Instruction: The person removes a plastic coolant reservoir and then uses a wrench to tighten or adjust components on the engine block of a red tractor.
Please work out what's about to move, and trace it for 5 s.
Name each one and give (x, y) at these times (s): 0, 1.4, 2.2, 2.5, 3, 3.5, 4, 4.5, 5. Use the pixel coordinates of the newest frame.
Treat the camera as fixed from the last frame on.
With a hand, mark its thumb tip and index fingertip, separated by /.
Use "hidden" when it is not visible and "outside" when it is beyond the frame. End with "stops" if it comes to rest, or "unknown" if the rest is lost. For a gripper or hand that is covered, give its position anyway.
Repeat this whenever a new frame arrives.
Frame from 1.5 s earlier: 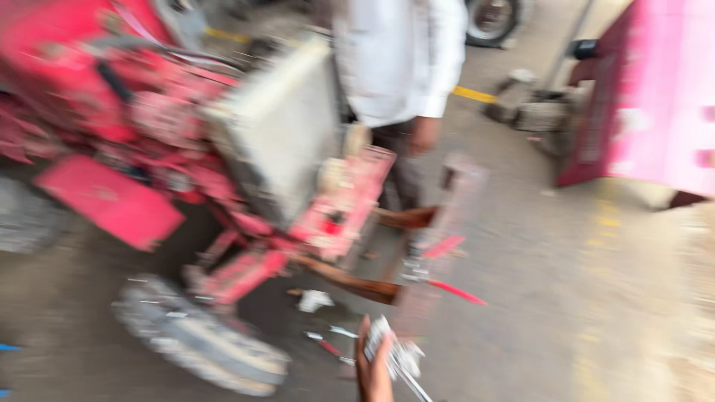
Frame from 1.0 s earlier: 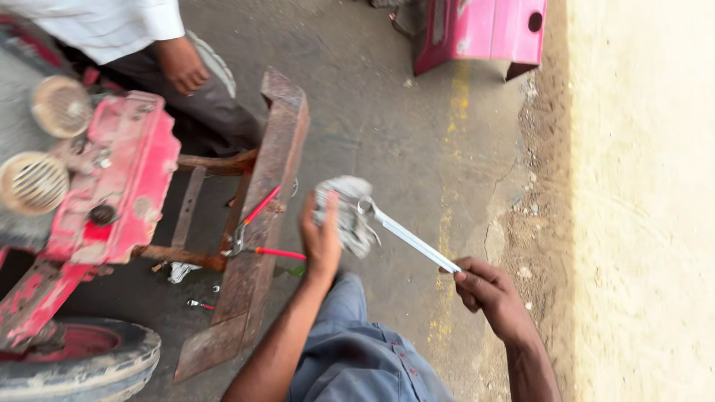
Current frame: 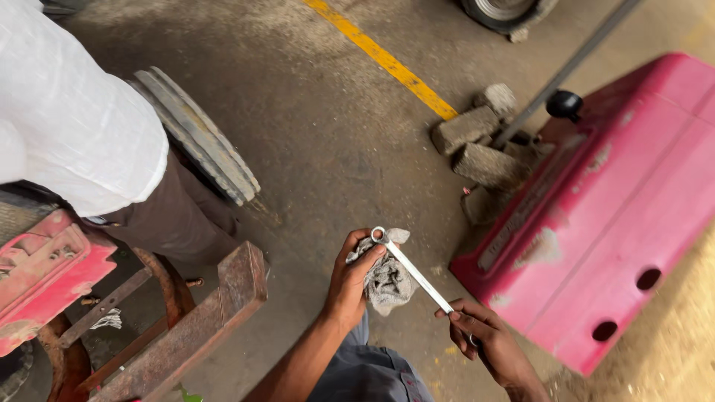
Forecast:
silver ring spanner: (420, 279) outside outside outside outside outside outside outside outside
dirty grey-white rag: (387, 277) outside outside outside outside outside outside outside outside
left hand: (381, 248)/(382, 237) outside outside outside outside outside outside outside outside
right hand: (457, 314)/(442, 316) outside outside outside outside outside outside outside outside

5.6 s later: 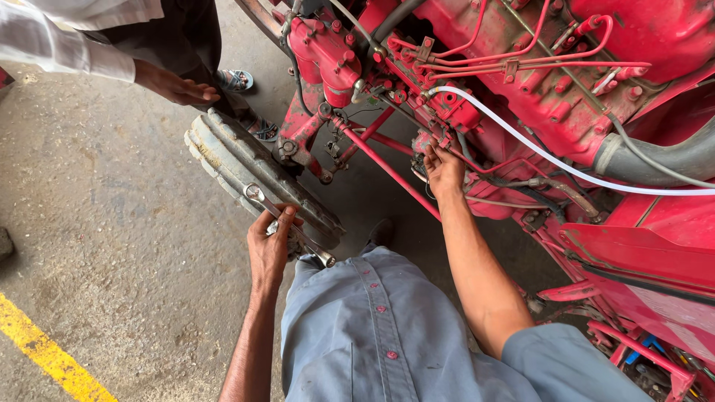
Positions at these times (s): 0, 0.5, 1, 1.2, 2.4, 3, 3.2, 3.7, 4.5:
silver ring spanner: (289, 226) (286, 233) (289, 231) (290, 231) (296, 227) (296, 228) (296, 227) (302, 224) (344, 255)
dirty grey-white rag: (293, 243) (291, 249) (292, 248) (293, 248) (299, 244) (299, 245) (298, 244) (302, 242) (323, 281)
left hand: (290, 209)/(296, 209) (287, 216)/(293, 215) (291, 214)/(296, 214) (291, 214)/(297, 214) (297, 211)/(302, 212) (298, 212)/(302, 212) (298, 211)/(302, 211) (304, 207)/(307, 206) (350, 253)/(348, 250)
right hand: (438, 149)/(448, 132) (432, 145)/(430, 137) (431, 147)/(432, 137) (431, 147)/(433, 136) (432, 146)/(429, 139) (431, 146)/(427, 139) (431, 146)/(427, 140) (415, 167)/(409, 164) (345, 284)/(343, 281)

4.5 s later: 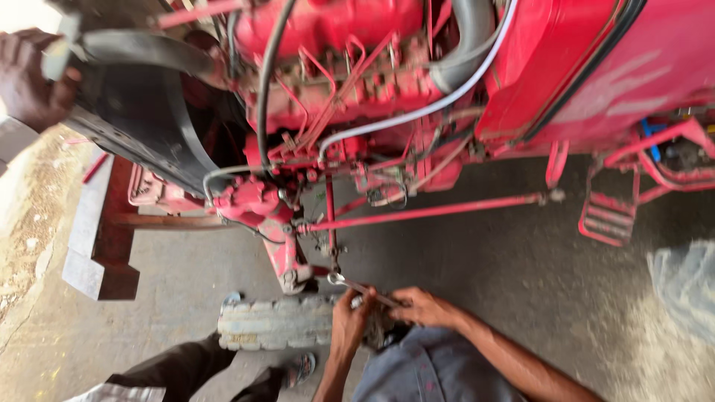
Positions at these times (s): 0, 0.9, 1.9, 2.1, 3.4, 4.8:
silver ring spanner: (371, 294) (368, 263) (355, 198) (354, 215) (326, 290) (325, 288)
dirty grey-white rag: (374, 324) (287, 195) (280, 200) stops
left hand: (370, 287)/(370, 287) (287, 190)/(286, 181) (283, 192)/(278, 187) stops
right hand: (391, 310)/(391, 311) (371, 283)/(368, 280) (353, 210)/(349, 204) (349, 236)/(347, 229) (325, 334)/(332, 292) (326, 334)/(331, 290)

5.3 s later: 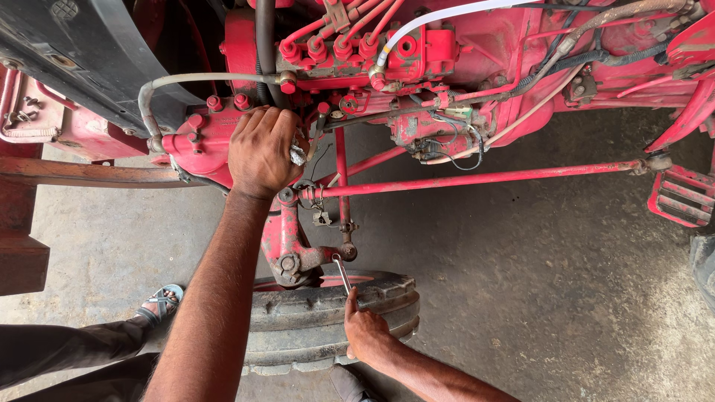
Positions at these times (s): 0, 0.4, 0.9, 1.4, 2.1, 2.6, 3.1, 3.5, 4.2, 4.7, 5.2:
silver ring spanner: (349, 287) (348, 286) (348, 286) (348, 285) (410, 225) (530, 108) outside outside outside outside outside
dirty grey-white rag: (299, 151) (300, 151) (299, 151) (300, 150) (298, 154) (292, 154) (301, 122) outside outside outside outside
left hand: (299, 136)/(291, 125) (299, 135)/(291, 126) (299, 135)/(291, 127) (301, 134)/(291, 125) (292, 156)/(292, 140) (293, 143)/(291, 128) (289, 113)/(282, 77) outside outside outside outside

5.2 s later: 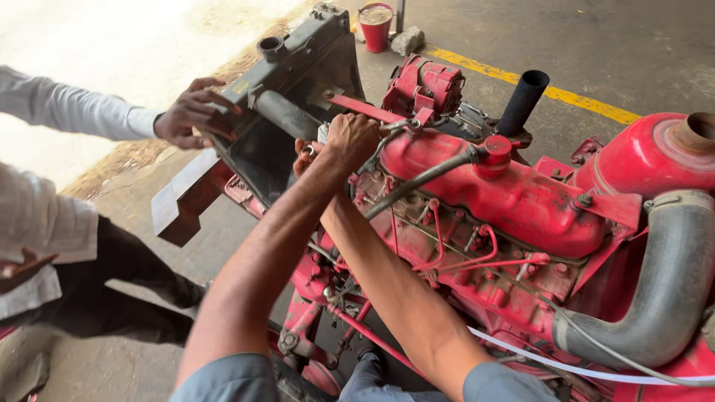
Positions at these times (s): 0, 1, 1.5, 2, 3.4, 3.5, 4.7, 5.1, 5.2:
silver ring spanner: (313, 151) (462, 185) (457, 175) (384, 160) (457, 158) (459, 155) (429, 167) (411, 173) (437, 166)
dirty grey-white rag: (325, 134) hidden hidden (375, 157) (371, 147) (372, 145) (372, 149) stops
right hand: (318, 150)/(300, 148) (478, 187)/(478, 201) (494, 190)/(474, 206) (352, 202)/(348, 203) (505, 179)/(487, 191) (520, 174)/(504, 191) (451, 203)/(449, 190) (412, 204)/(403, 197) (449, 199)/(432, 195)

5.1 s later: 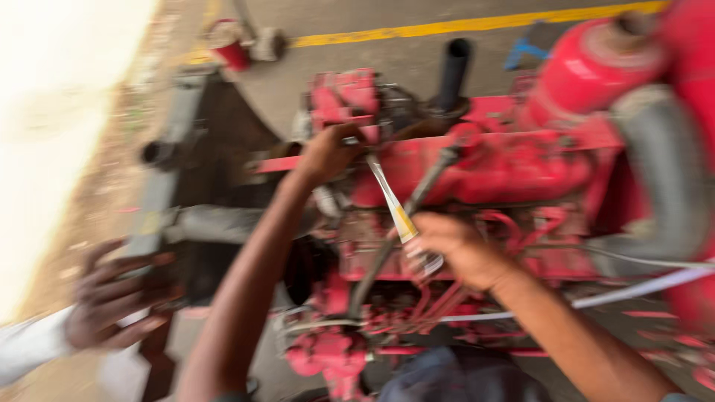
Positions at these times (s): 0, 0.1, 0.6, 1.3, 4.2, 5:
silver ring spanner: (397, 210) (418, 189) (350, 214) (428, 197) (508, 238) (521, 379)
dirty grey-white rag: (326, 198) (329, 200) (329, 199) (334, 198) hidden outside
right hand: (420, 244)/(402, 238) (452, 218)/(429, 220) (352, 251)/(339, 244) (444, 213)/(424, 213) (505, 288)/(492, 285) outside

